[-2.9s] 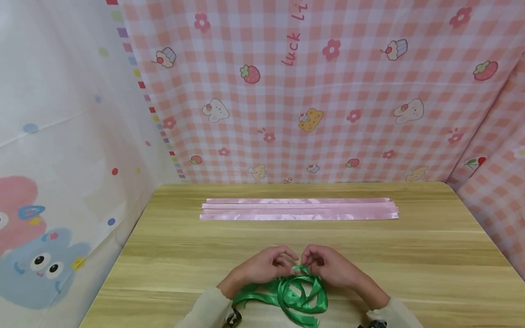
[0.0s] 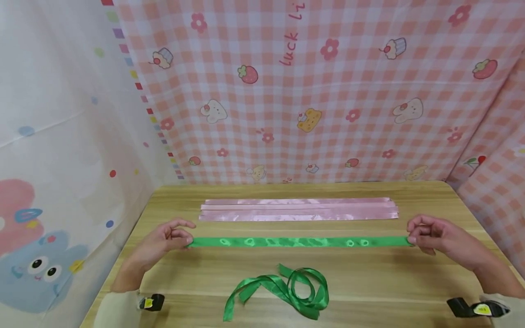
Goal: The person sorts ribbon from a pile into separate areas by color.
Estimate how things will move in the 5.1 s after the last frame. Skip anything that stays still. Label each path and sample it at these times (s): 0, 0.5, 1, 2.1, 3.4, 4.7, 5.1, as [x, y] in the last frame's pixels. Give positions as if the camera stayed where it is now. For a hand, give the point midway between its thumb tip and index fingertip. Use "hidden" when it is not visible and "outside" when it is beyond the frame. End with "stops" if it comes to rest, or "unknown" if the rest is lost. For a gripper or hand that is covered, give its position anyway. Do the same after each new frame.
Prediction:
green satin ribbon: [277, 287] [277, 287] [277, 287] [277, 287] [277, 287] [286, 286] [290, 282]
left hand: [196, 231] [198, 237] [201, 232] [202, 233] [269, 242] [296, 261] [296, 261]
right hand: [402, 233] [394, 237] [390, 234] [392, 231] [320, 253] [304, 264] [301, 260]

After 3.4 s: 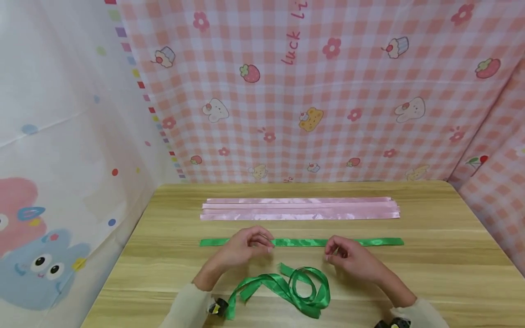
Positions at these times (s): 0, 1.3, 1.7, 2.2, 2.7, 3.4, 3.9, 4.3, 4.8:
green satin ribbon: [278, 285] [288, 284] [293, 280] [295, 262] [306, 256] [304, 251] [302, 246] [304, 241] [304, 246]
left hand: [270, 241] [298, 260] [297, 260] [289, 244] [265, 235] [222, 232] [210, 230] [211, 230] [214, 235]
right hand: [322, 252] [306, 263] [303, 259] [308, 260] [334, 250] [375, 247] [386, 243] [390, 233] [385, 239]

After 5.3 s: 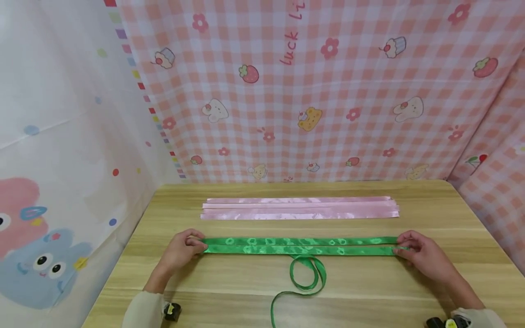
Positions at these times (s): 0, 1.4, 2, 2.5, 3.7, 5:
green satin ribbon: [306, 289] [306, 289] [306, 289] [306, 289] [303, 263] [294, 248]
left hand: [207, 238] [200, 235] [235, 235] [287, 254] [285, 250] [238, 239]
right hand: [387, 242] [397, 237] [362, 236] [317, 255] [308, 260] [343, 235]

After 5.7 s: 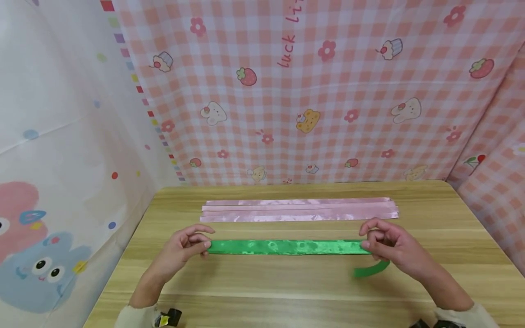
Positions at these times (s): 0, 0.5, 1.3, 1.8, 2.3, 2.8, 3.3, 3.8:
green satin ribbon: [291, 247] [294, 245] [295, 239] [299, 239] [300, 260] stops
left hand: [214, 236] [197, 231] [180, 225] [182, 227] [192, 245] [196, 248] stops
right hand: [357, 238] [378, 235] [405, 233] [411, 232] [405, 250] [401, 249] stops

